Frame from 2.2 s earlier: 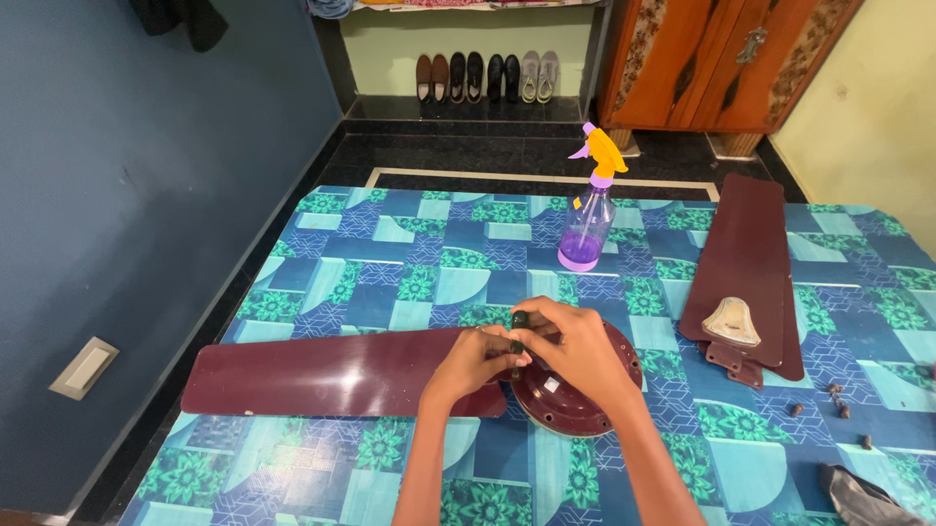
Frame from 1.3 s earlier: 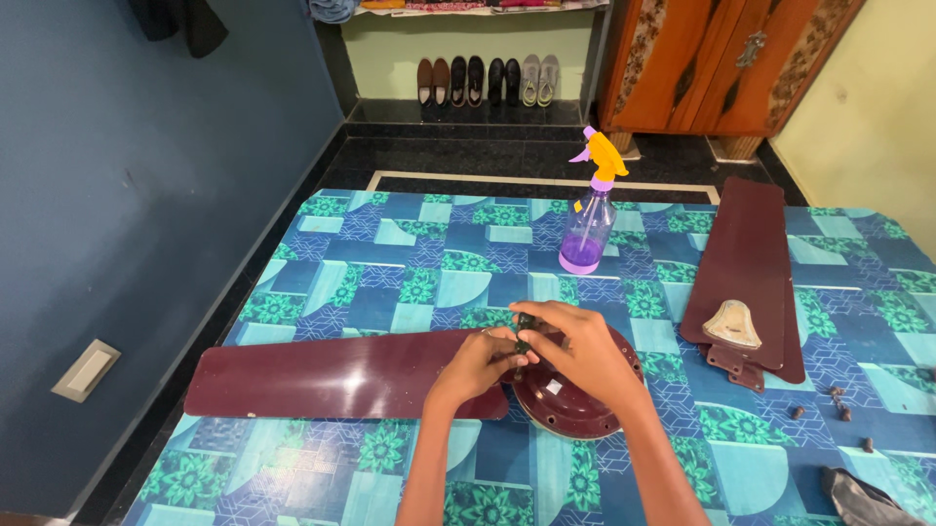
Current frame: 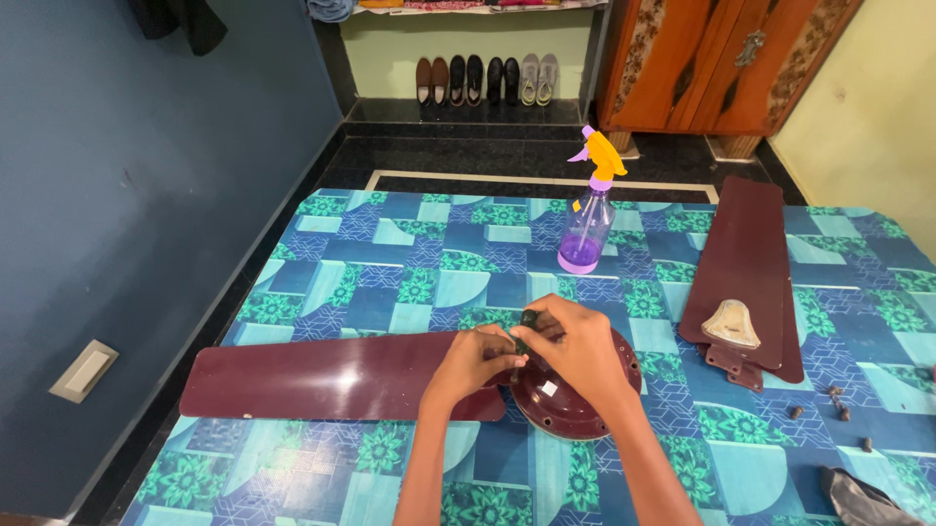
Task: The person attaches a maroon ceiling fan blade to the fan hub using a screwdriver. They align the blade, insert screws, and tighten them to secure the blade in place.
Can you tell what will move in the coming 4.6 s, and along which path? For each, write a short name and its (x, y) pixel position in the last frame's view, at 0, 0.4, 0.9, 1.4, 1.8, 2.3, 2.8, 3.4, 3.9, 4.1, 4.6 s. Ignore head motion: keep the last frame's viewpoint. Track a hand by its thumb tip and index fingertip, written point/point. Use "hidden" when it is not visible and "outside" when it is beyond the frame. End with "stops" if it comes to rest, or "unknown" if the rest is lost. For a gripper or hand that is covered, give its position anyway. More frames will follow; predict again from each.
left hand: (523, 361)/(519, 358) (522, 360)/(523, 356) (521, 361)/(527, 356) (526, 359)/(532, 353) (524, 361)/(529, 355) (523, 362)/(529, 355) (519, 360)/(523, 354) (529, 363)/(524, 352) (527, 364)/(513, 357) (526, 363)/(515, 354) (516, 388)/(516, 366)
right hand: (518, 331)/(530, 311) (513, 338)/(526, 314) (527, 334)/(512, 303) (535, 333)/(520, 301) (528, 337)/(518, 306) (528, 338)/(517, 307) (522, 338)/(515, 306) (517, 335)/(515, 310) (512, 338)/(523, 317) (510, 338)/(518, 316) (514, 341)/(500, 305)

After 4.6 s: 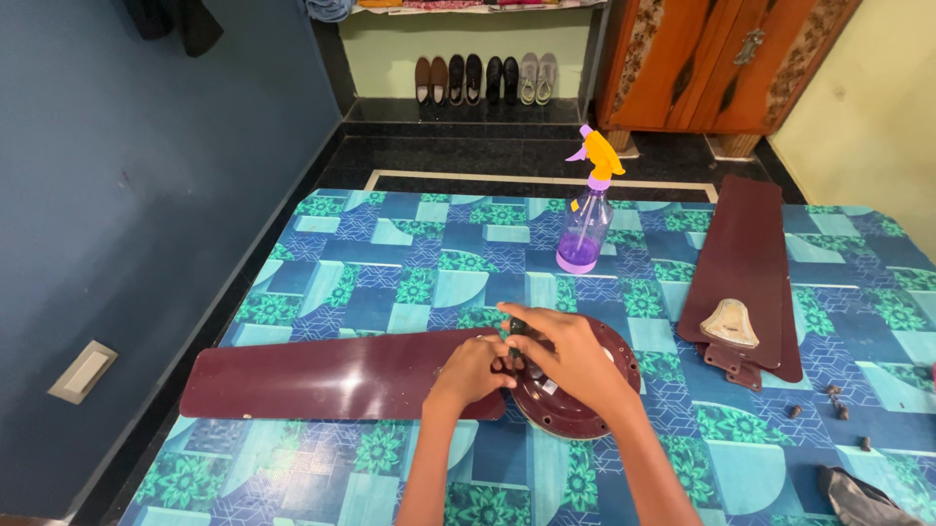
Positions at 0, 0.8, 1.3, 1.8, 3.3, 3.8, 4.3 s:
right hand: (513, 341)/(500, 304) (495, 348)/(499, 333) (493, 348)/(500, 326) (488, 346)/(510, 327) (496, 347)/(495, 319) (504, 341)/(510, 328) (493, 342)/(506, 325)

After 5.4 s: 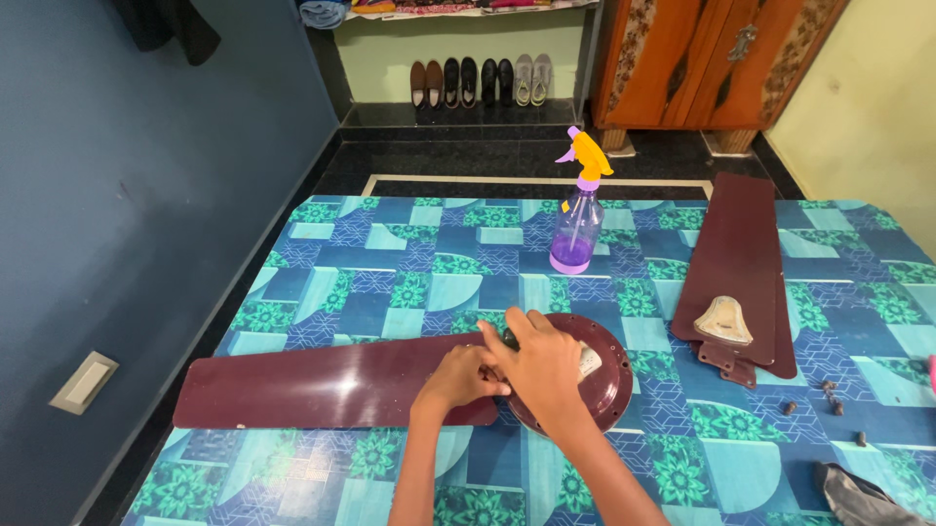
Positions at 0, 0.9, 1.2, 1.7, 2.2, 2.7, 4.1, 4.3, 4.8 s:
dark green-handled screwdriver: (505, 345) (510, 342) (510, 339) (530, 332) (538, 404) (517, 466) (537, 485) stops
maroon fan blade: (338, 384) (338, 384) (338, 384) (338, 384) (338, 384) (338, 384) (329, 393) (329, 386) (361, 338)
left hand: (504, 388)/(502, 376) (513, 380)/(503, 373) (511, 381)/(505, 372) (512, 379)/(509, 371) (496, 407)/(501, 396) (490, 420)/(497, 410) (555, 431)/(546, 346) (554, 431)/(546, 346) (583, 425)/(558, 337)
right hand: (482, 327)/(514, 332) (504, 340)/(495, 324) (498, 342)/(504, 318) (511, 334)/(533, 324) (551, 420)/(543, 395) (531, 492)/(518, 483) (574, 414)/(599, 333) (569, 415)/(599, 338) (571, 413)/(606, 345)

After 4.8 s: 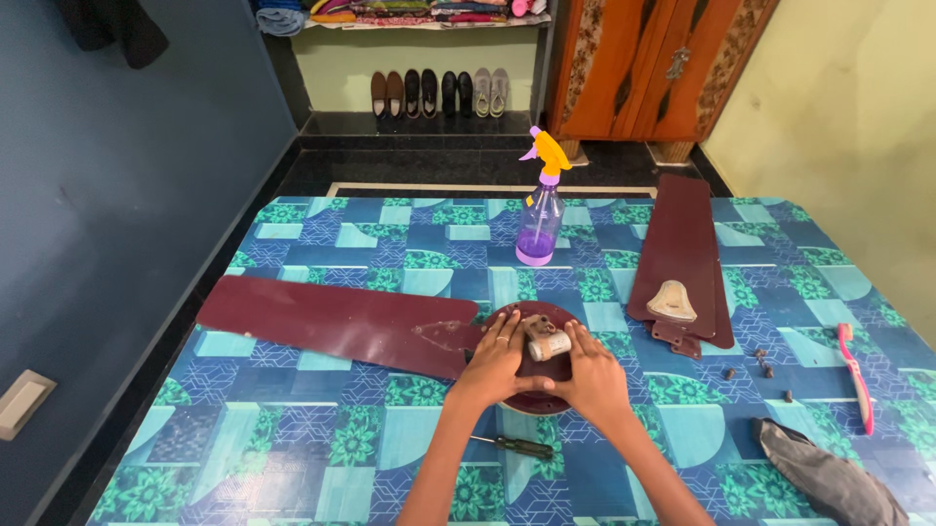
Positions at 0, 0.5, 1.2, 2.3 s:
maroon fan blade: (342, 323) (379, 286) (417, 261) (474, 240)
left hand: (555, 392)/(528, 316) (553, 383)/(528, 318) (516, 339)/(528, 326) (548, 372)/(532, 319)
right hand: (542, 383)/(571, 319) (532, 391)/(576, 333) (554, 389)/(581, 346) (549, 395)/(574, 361)

